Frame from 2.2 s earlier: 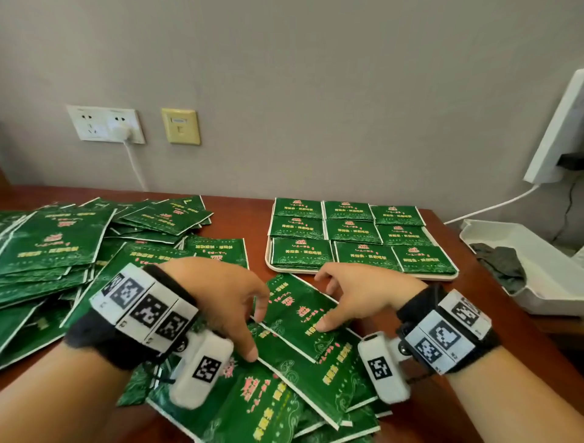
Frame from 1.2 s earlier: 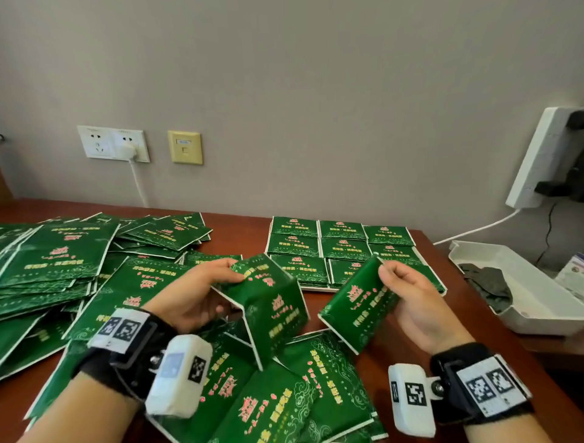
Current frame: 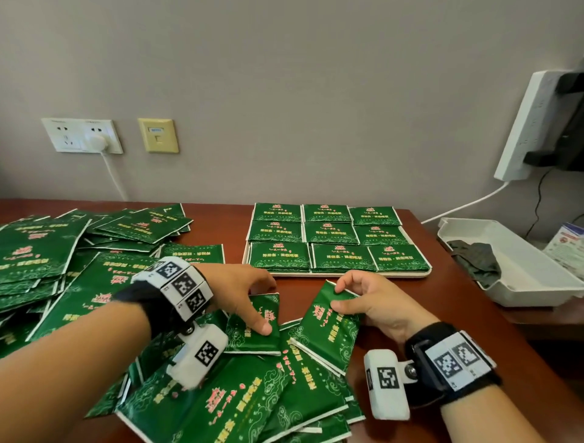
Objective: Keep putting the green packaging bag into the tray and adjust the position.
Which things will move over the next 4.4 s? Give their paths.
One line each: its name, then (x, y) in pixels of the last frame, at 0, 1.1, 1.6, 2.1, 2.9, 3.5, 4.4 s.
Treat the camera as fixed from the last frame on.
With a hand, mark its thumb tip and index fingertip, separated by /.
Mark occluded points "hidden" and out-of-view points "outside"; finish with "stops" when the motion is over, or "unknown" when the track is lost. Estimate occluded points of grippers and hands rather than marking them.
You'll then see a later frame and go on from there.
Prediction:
green packaging bag: (328, 327) (331, 296) (375, 221) (406, 252) (397, 258) (395, 260) (401, 254)
green packaging bag: (255, 324) (255, 297) (304, 222) (378, 215) (386, 231) (388, 233) hidden
left hand: (271, 331)/(277, 284) (245, 307)/(257, 266) (290, 223)/(297, 201) (371, 208)/(371, 201) (379, 233)/(377, 222) (382, 240)/(381, 227) (338, 270)/(336, 271)
right hand: (331, 308)/(336, 293) (342, 296)/(342, 283) (388, 220)/(390, 201) (416, 250)/(422, 238) (409, 254)/(409, 239) (409, 254)/(410, 236) (349, 241)/(357, 240)

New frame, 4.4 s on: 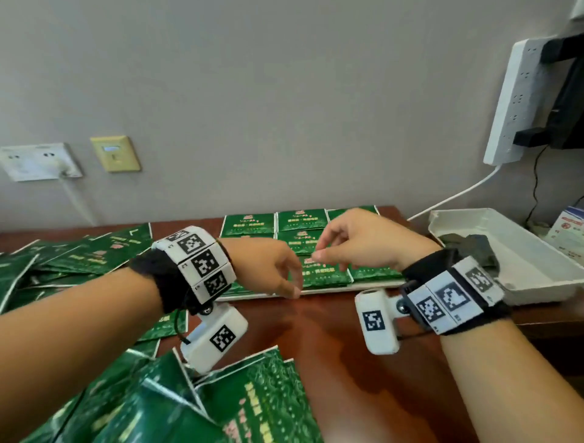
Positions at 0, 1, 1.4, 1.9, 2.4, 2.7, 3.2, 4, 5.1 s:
green packaging bag: (151, 411) outside (162, 352) (194, 354) (187, 324) (185, 317) (192, 299) (339, 195) (361, 216)
green packaging bag: (251, 397) outside (261, 380) (284, 355) (290, 342) (297, 354) (297, 315) (360, 227) (356, 241)
left hand: (300, 292)/(300, 292) (169, 409)/(184, 395) (155, 297)/(163, 283) (177, 357)/(189, 332) (181, 325)/(184, 319) (172, 304)/(180, 289) (182, 302)/(191, 278) (326, 197)/(330, 183) (355, 221)/(362, 209)
right hand: (308, 259)/(319, 256) (241, 425)/(235, 396) (263, 340)/(266, 317) (308, 333)/(272, 300) (282, 309)/(297, 300) (286, 329)/(281, 283) (295, 304)/(291, 270) (376, 228)/(375, 213) (371, 240)/(378, 229)

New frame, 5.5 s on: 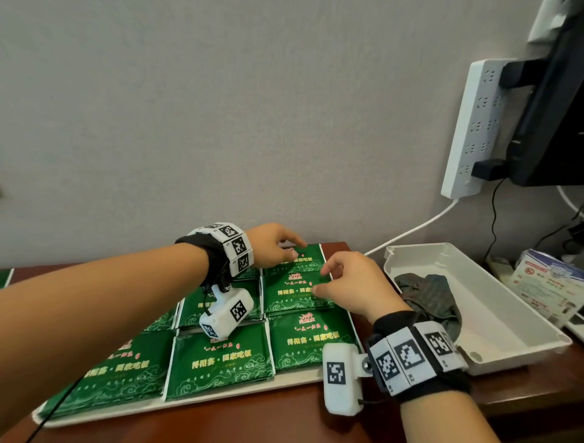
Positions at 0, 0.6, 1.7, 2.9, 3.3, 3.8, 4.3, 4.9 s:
green packaging bag: outside outside outside outside outside outside (122, 310) (126, 314)
green packaging bag: outside outside outside outside outside (186, 305) (216, 294) (202, 305)
left hand: (297, 253)/(307, 246) outside outside outside outside outside (99, 309)/(100, 301) (116, 335)/(131, 297)
right hand: (310, 287)/(321, 274) outside/(125, 431) outside (129, 440)/(111, 431) outside (213, 310)/(214, 285) (230, 291)/(233, 269) (203, 332)/(209, 298)

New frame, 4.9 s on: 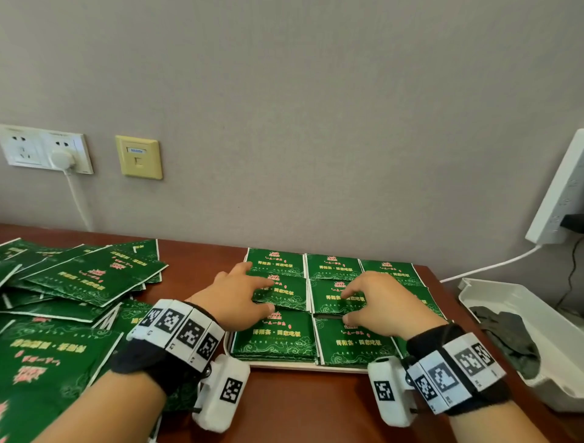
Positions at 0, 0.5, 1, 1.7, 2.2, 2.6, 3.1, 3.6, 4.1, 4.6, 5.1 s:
green packaging bag: outside outside outside outside outside outside outside (180, 426) (190, 400) (252, 270) (271, 253)
green packaging bag: outside outside outside outside outside outside (338, 400) (306, 406) (318, 369) (348, 247) (342, 256)
left hand: (275, 306)/(274, 279) (282, 321)/(274, 293) (229, 440)/(237, 406) outside (152, 375)/(148, 372) (146, 412)/(186, 374) (174, 395)/(178, 391) (167, 347)/(168, 356) (175, 392)/(196, 352) (230, 259)/(243, 247) (261, 247)/(261, 236)
right hand: (342, 318)/(339, 292) (346, 311)/(343, 287) (283, 442)/(289, 410) outside (335, 436)/(331, 415) (362, 365)/(349, 382) (374, 337)/(365, 351) (314, 395)/(317, 361) (334, 360)/(337, 345) (371, 251)/(377, 242) (361, 252)/(369, 242)

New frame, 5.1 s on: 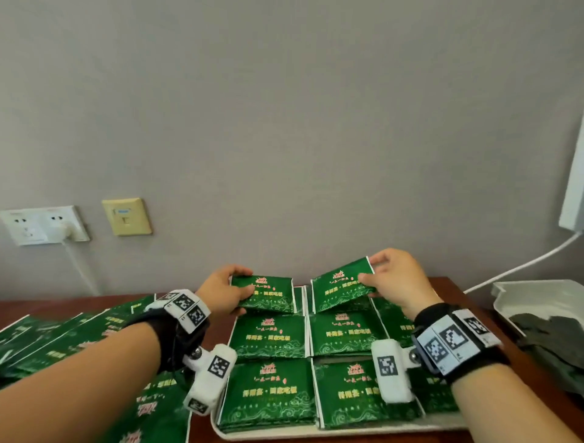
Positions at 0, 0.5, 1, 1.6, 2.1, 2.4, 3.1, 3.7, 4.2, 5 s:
green packaging bag: (263, 294) (272, 298) (278, 299) (268, 300) stops
green packaging bag: (342, 284) (338, 298) (329, 298) (335, 298) stops
left hand: (252, 289)/(252, 276) (266, 300)/(255, 279) (281, 306)/(268, 285) (245, 337)/(241, 336) outside outside outside outside outside outside
right hand: (361, 277)/(367, 265) (350, 289)/(362, 271) (334, 318)/(332, 312) (287, 376)/(283, 357) outside outside outside (371, 425)/(373, 406) outside (362, 438)/(352, 440)

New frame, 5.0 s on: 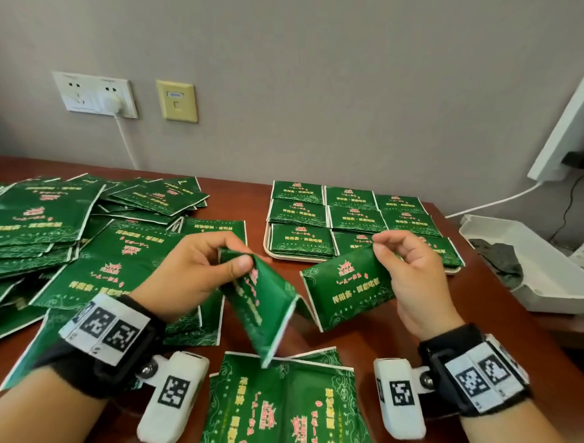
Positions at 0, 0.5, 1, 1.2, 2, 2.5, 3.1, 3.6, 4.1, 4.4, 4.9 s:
green packaging bag: (349, 285) (323, 281) (320, 283) (323, 278) (372, 236) (366, 239) (362, 237) (361, 239) (367, 254) stops
green packaging bag: (262, 301) (257, 312) (264, 314) (270, 312) (306, 230) (304, 234) (307, 236) (309, 236) (303, 240) stops
green packaging bag: (285, 404) (285, 404) (285, 404) (285, 404) (285, 404) (285, 404) (285, 404) (285, 404) (285, 404) (281, 421) (358, 305)
left hand: (257, 261)/(251, 265) (254, 263)/(245, 257) (255, 286)/(269, 281) (258, 335)/(275, 261) (292, 229)/(295, 207) (302, 236)/(282, 208) (301, 253)/(295, 226) (297, 255)/(294, 226) (283, 347)/(268, 327) (285, 360)/(279, 338) (282, 410)/(278, 356)
right hand: (376, 248)/(374, 242) (334, 308)/(337, 277) (340, 295)/(345, 278) (345, 292)/(346, 275) (395, 233)/(389, 222) (374, 239)/(388, 232) (362, 262)/(364, 242) (355, 258)/(360, 241) (304, 415)/(298, 362) (313, 409)/(318, 378) (379, 289)/(358, 228)

